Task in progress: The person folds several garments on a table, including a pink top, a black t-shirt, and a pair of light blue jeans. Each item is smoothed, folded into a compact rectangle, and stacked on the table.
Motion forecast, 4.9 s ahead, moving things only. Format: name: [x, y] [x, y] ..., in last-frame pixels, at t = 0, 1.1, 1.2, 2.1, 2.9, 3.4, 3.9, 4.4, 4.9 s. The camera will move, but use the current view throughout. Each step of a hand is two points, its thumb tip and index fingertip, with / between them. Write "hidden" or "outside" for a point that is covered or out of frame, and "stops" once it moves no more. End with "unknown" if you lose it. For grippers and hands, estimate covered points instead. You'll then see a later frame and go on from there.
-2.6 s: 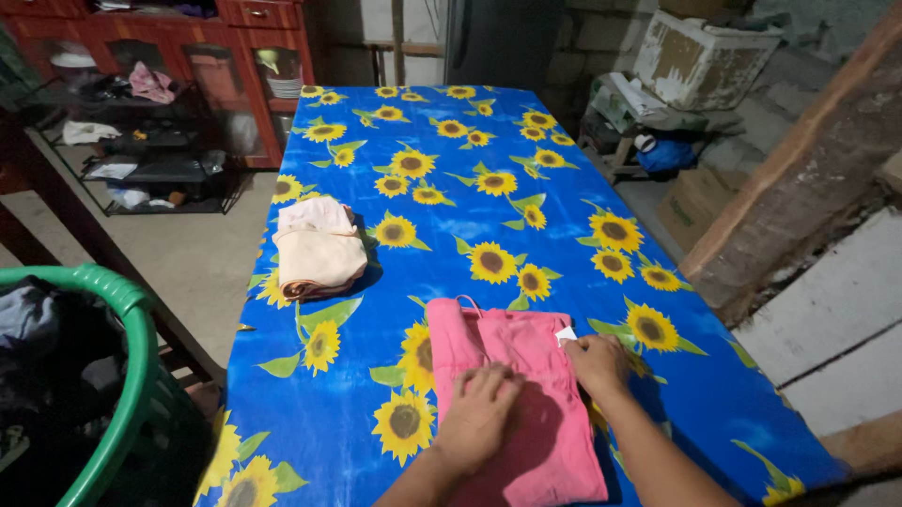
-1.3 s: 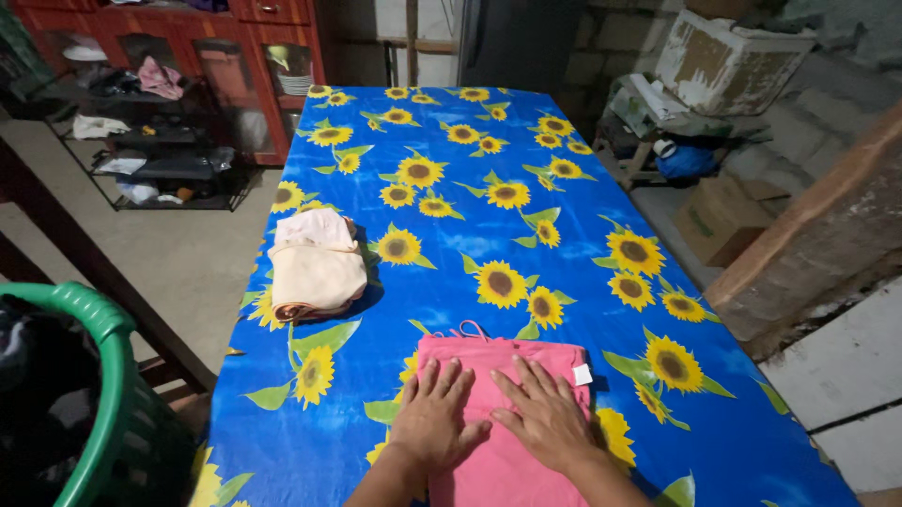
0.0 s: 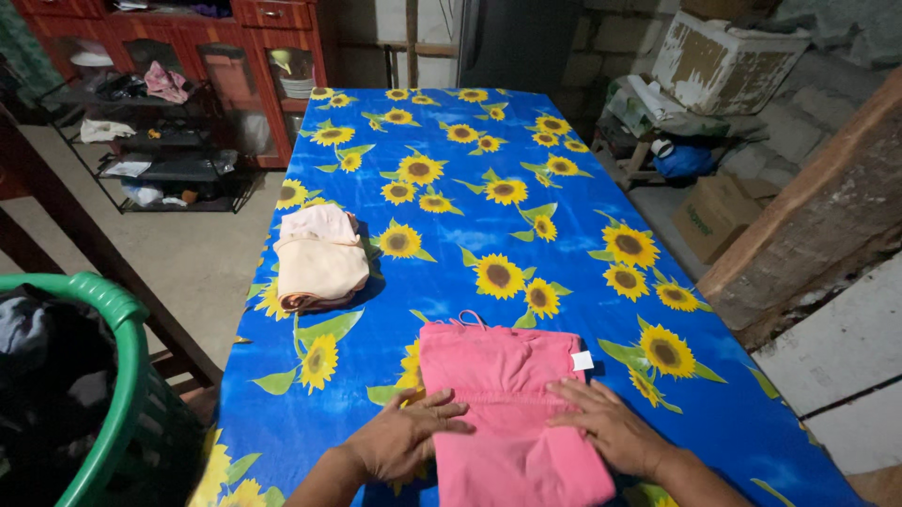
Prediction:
pink top: [510, 420] [484, 393] [486, 396] [479, 399] [485, 404] [480, 407] [469, 403] [418, 374] [346, 277]
left hand: [428, 445]/[466, 429] [432, 366]/[417, 368] [426, 369]/[416, 366] [473, 401]/[456, 356] [468, 394]/[446, 349] [473, 415]/[423, 368] [444, 405]/[408, 353] [404, 357]/[375, 318] [323, 266]/[300, 214]
right hand: [580, 434]/[556, 418] [543, 369]/[555, 368] [543, 373]/[554, 375] [488, 390]/[476, 354] [486, 385]/[483, 351] [477, 387]/[479, 352] [469, 374]/[495, 343] [425, 333]/[441, 303] [355, 239]/[370, 218]

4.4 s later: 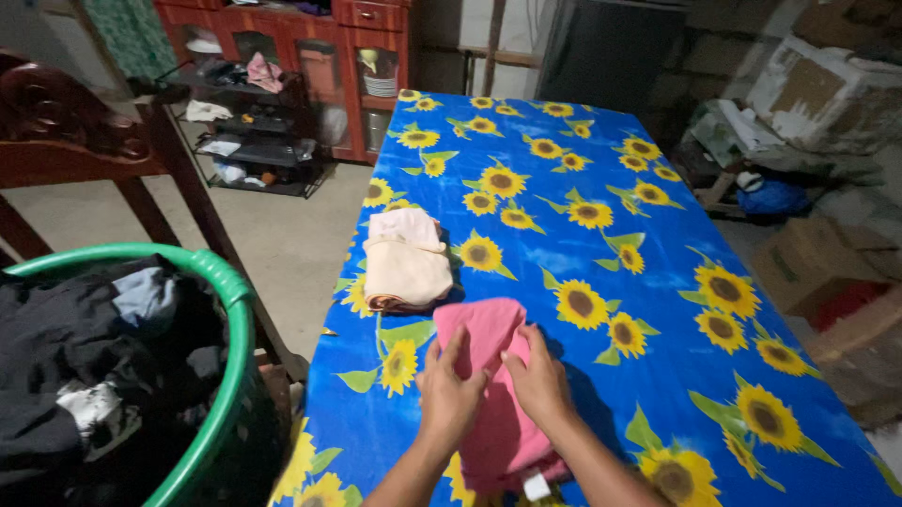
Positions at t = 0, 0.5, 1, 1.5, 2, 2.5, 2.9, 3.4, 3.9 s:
pink top: [495, 394] [430, 281] [409, 239] [400, 251] [392, 249] [393, 254] [391, 256] [380, 253] [366, 259]
left hand: [485, 375]/[459, 331] [415, 273]/[400, 220] [392, 233]/[379, 197] [395, 238]/[385, 218] [403, 240]/[392, 223] [409, 244]/[392, 224] [405, 245]/[391, 226] [395, 279]/[381, 258] [340, 303]/[324, 271]
right hand: [506, 353]/[524, 325] [446, 250]/[462, 230] [425, 215]/[439, 198] [422, 245]/[435, 229] [400, 254]/[407, 230] [398, 267]/[408, 235] [396, 261]/[406, 236] [401, 283]/[404, 251] [348, 295]/[349, 256]

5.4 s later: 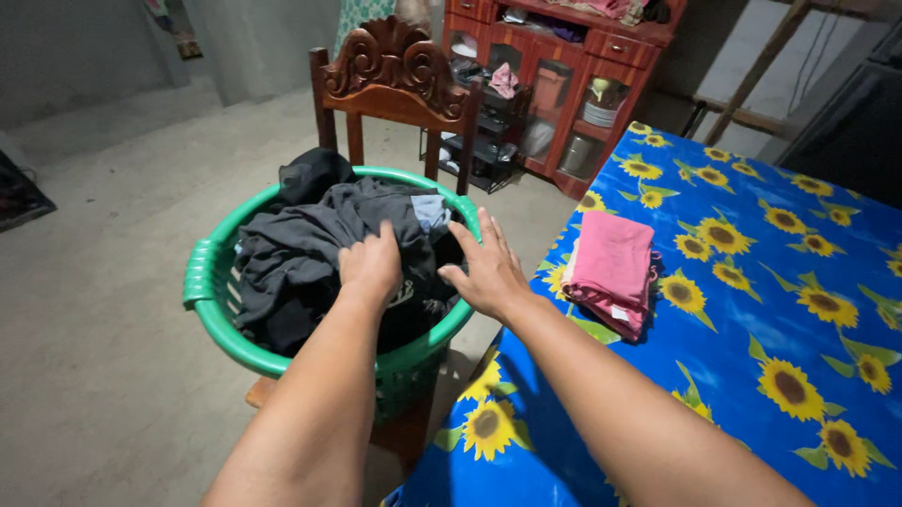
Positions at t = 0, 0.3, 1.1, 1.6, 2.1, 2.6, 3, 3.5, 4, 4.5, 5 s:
black Levi's t-shirt: [335, 251] [330, 256] [414, 264] [567, 301] [690, 378] [677, 388] [642, 394] [643, 411] [643, 441] [630, 399] [624, 391]
left hand: [388, 263]/[384, 232] [406, 234]/[399, 223] [496, 263]/[478, 181] [645, 312]/[610, 241] [772, 308]/[767, 304] [733, 300]/[701, 298] [624, 374]/[633, 365] [634, 462]/[625, 436] [618, 372]/[595, 354] [577, 288]/[566, 285] [608, 386]/[604, 368]
right hand: [443, 272]/[454, 221] [443, 278]/[457, 220] [572, 244]/[561, 215] [710, 237]/[713, 217] [790, 312]/[816, 284] [791, 381]/[805, 370] [726, 392]/[736, 384] [749, 458]/[747, 440] [760, 464]/[799, 480] [880, 461]/[895, 460] [774, 432]/[782, 430]

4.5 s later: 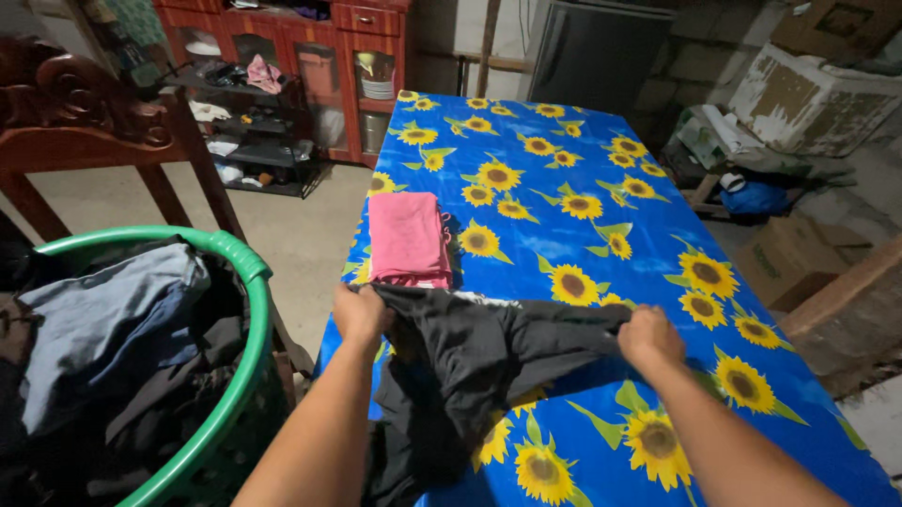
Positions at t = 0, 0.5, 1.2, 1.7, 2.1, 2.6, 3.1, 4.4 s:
black Levi's t-shirt: [465, 363] [459, 358] [497, 386] [491, 386] [478, 386] [483, 389] [478, 392] [485, 331]
left hand: [368, 291]/[360, 290] [431, 368]/[424, 351] [456, 395]/[426, 430] [419, 348]/[419, 350] [372, 321]/[351, 337] [411, 316]/[414, 354] [384, 306]/[391, 320] [349, 245]/[371, 251]
right hand: [629, 326]/[638, 319] [563, 340]/[568, 335] [588, 381]/[581, 372] [526, 392]/[528, 387] [551, 370]/[565, 383] [534, 330]/[551, 302] [579, 323]/[580, 323] [692, 263]/[698, 263]

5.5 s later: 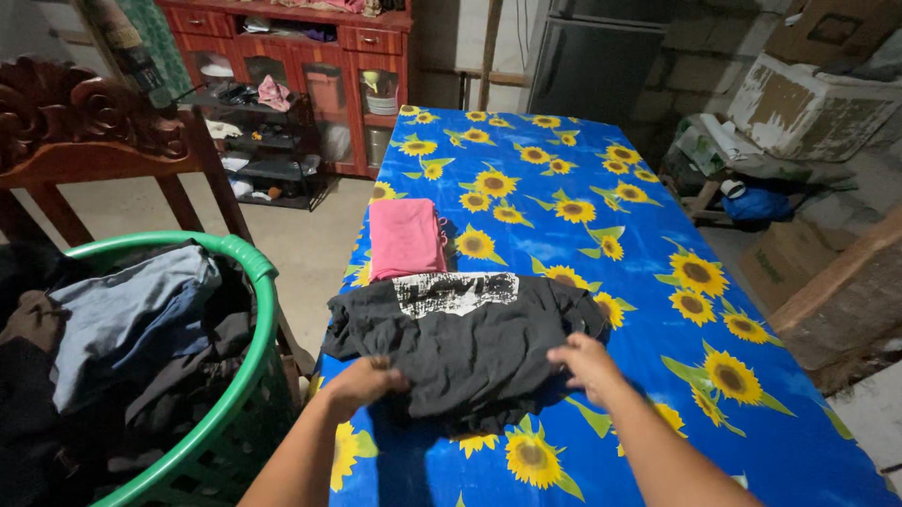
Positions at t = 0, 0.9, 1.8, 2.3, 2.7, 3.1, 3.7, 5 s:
black Levi's t-shirt: [468, 345] [470, 374] [476, 377] [483, 386] [489, 372] [479, 357] [490, 368] [490, 347]
left hand: [404, 378]/[399, 372] [389, 368]/[358, 379] [362, 347]/[358, 353] [364, 346]/[353, 363] [360, 301]/[355, 294] [378, 291]/[374, 273] [368, 321]/[356, 320] [374, 349]/[370, 367]
right hand: [553, 354]/[561, 344] [563, 355]/[574, 363] [576, 337]/[582, 342] [586, 355]/[597, 363] [614, 297]/[614, 295] [609, 289]/[605, 276] [632, 330]/[639, 300] [611, 367]/[626, 376]

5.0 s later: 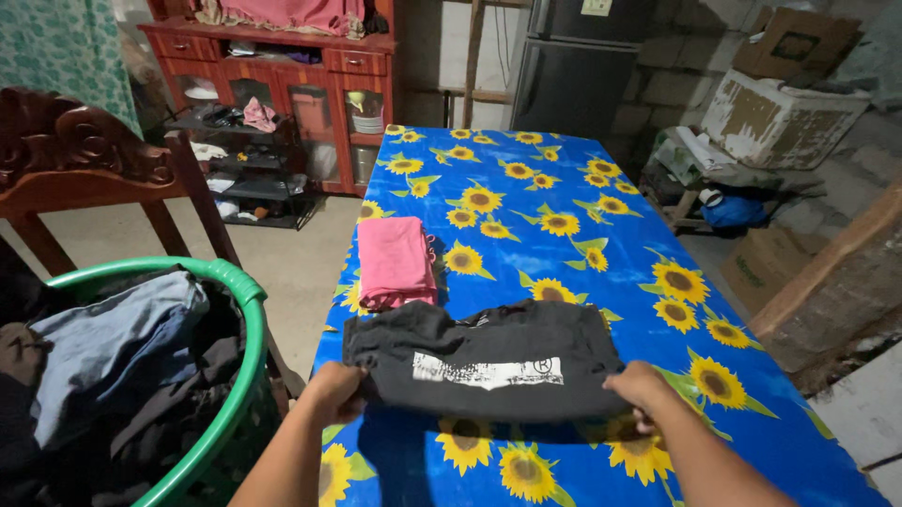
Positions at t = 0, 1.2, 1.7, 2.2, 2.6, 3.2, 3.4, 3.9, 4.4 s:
black Levi's t-shirt: [482, 363] [496, 293] [491, 392] [486, 414] [483, 401] [476, 390] [472, 383] [468, 379] [465, 385]
left hand: [366, 368]/[362, 387] [371, 254]/[381, 254] [367, 441]/[376, 420] [391, 412]/[364, 388] [386, 362]/[367, 351] [381, 339]/[378, 335] [363, 323]/[357, 325] [385, 340]/[364, 317] [445, 384]/[435, 348]
right hand: [603, 381]/[617, 389] [631, 252]/[611, 250] [623, 422]/[628, 407] [600, 430]/[619, 426] [574, 367]/[581, 368] [557, 347]/[548, 334] [563, 324]/[566, 323] [531, 314]/[534, 299] [476, 381]/[473, 352]

